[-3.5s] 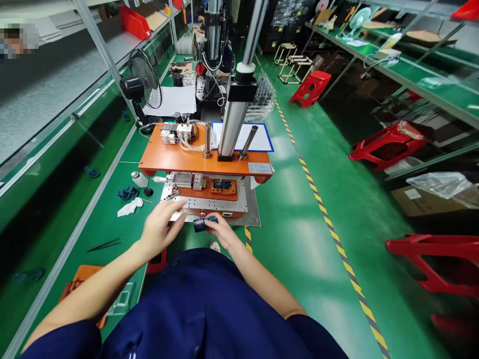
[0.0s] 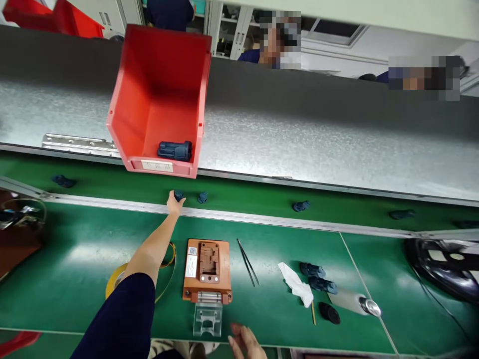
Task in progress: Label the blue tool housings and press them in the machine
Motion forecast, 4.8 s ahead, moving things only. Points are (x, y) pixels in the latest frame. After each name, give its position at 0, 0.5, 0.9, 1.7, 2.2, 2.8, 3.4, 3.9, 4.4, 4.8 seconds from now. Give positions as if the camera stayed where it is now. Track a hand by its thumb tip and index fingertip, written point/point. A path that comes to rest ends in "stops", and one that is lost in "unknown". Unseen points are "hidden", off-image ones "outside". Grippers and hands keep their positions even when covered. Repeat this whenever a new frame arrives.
blue tool housing: (179, 195) (167, 201) stops
blue tool housing: (203, 197) (203, 199) (207, 283) (209, 262) stops
black tweezers: (248, 261) (248, 261) (248, 261) (248, 261) (248, 261) (249, 257) (214, 263) (190, 254) (219, 253) (232, 252)
yellow label roll with loose strip: (120, 279) (120, 279) (120, 279) (120, 279) (120, 279) (129, 278) (139, 285) (139, 286) (135, 283) (139, 282)
clear hinged fixture cover: (207, 318) (207, 318) (207, 318) (208, 326) (211, 290) (212, 280) stops
left hand: (185, 196)/(176, 190) (207, 197)/(203, 195) (206, 269)/(218, 274) (199, 338)/(195, 320) (200, 299)/(201, 283) (180, 255)/(176, 250) (169, 274)/(166, 266) (166, 278)/(165, 279) (180, 256)/(173, 248) (191, 274)/(187, 260)

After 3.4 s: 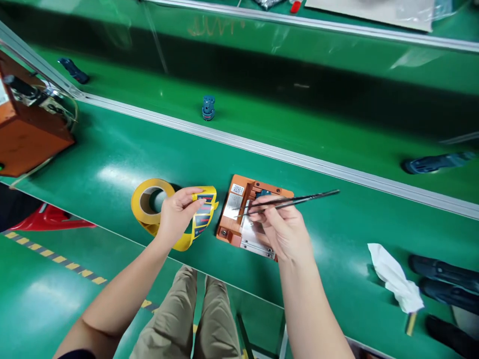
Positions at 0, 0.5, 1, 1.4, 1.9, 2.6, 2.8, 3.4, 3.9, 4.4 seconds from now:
black tweezers: (293, 201) (249, 180) (308, 188) (322, 195) (319, 196) (319, 196) (318, 197) (373, 216) (315, 221) (308, 226)
clear hinged fixture cover: (256, 231) (256, 231) (256, 231) (256, 231) (256, 231) (256, 231) (256, 231) (260, 227) (244, 273) (236, 267)
left hand: (206, 200)/(202, 192) (202, 205)/(199, 206) (222, 186)/(212, 176) (236, 210)/(232, 192) (252, 251)/(263, 237) (256, 251)/(266, 233) (254, 244)/(269, 226) (269, 235)/(271, 197) (240, 287)/(253, 288) (235, 266)/(247, 248)
right hand: (265, 207)/(261, 201) (229, 187)/(228, 185) (278, 194)/(276, 193) (303, 201)/(296, 201) (300, 202)/(294, 201) (299, 203)/(294, 202) (298, 203)/(294, 202) (341, 217)/(335, 214) (309, 231)/(313, 217) (275, 229)/(260, 220)

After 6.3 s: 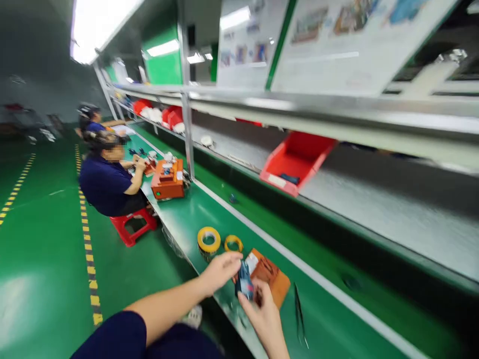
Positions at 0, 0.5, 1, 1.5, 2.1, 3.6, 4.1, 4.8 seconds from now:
blue tool housing: (244, 280) (265, 280) (265, 282) (256, 280) (268, 278) hidden hidden outside
left hand: (242, 263)/(243, 258) (264, 272)/(266, 259) (265, 269)/(267, 259) (270, 269)/(265, 271) (263, 262)/(269, 253) unknown
right hand: (239, 290)/(246, 285) (264, 299)/(264, 286) (276, 281)/(263, 282) (265, 286)/(249, 287) (254, 292)/(272, 275) unknown

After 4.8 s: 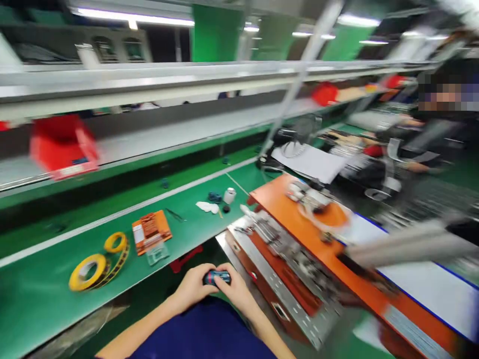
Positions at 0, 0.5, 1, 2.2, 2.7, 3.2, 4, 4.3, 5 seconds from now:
blue tool housing: (217, 277) (267, 299) (268, 284) (259, 280) (272, 294) (269, 291) (269, 293) (267, 292) (271, 278)
left hand: (219, 289)/(220, 272) (262, 307)/(262, 290) (262, 290)/(268, 278) (254, 285)/(261, 277) (264, 296)/(271, 287) (263, 295)/(270, 285) (261, 294)/(267, 285) (261, 295)/(268, 286) (268, 284)/(273, 274)
right hand: (217, 278)/(218, 273) (270, 306)/(271, 294) (270, 286)/(273, 283) (259, 278)/(264, 279) (273, 292)/(277, 291) (273, 292)/(276, 289) (271, 293)/(274, 290) (271, 292)/(274, 290) (299, 289)/(302, 281)

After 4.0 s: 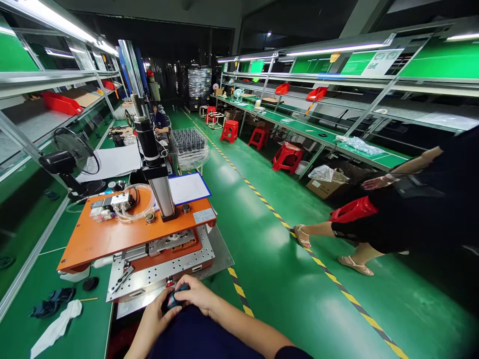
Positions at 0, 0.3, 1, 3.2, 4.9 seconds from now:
blue tool housing: (178, 295) (176, 298) (169, 286) hidden hidden
blue tool housing: hidden hidden (180, 241) (172, 323) hidden
left hand: (177, 305)/(175, 289) (177, 307)/(175, 290) (171, 293)/(167, 279) (177, 335)/(167, 318) outside
right hand: (176, 298)/(177, 290) (174, 299)/(176, 291) (181, 262)/(179, 254) unknown

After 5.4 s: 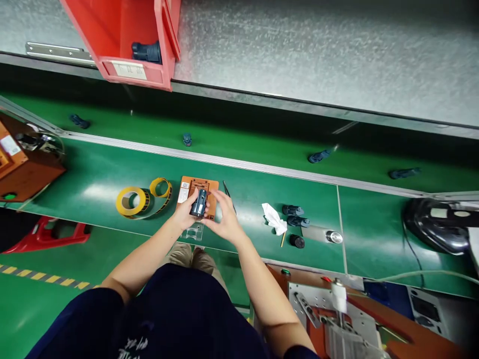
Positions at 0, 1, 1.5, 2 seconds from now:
blue tool housing: (200, 202) (200, 193) stops
black tweezers: (228, 194) (228, 194) (231, 198) (239, 196)
clear hinged fixture cover: (193, 232) (194, 231) (198, 202) (198, 204)
left hand: (199, 189)/(210, 196) (186, 237)/(182, 226) (191, 199)/(192, 194) (171, 189)/(170, 185)
right hand: (204, 219)/(211, 194) (200, 201)/(201, 183) (231, 205)/(234, 204) (232, 202)/(235, 200)

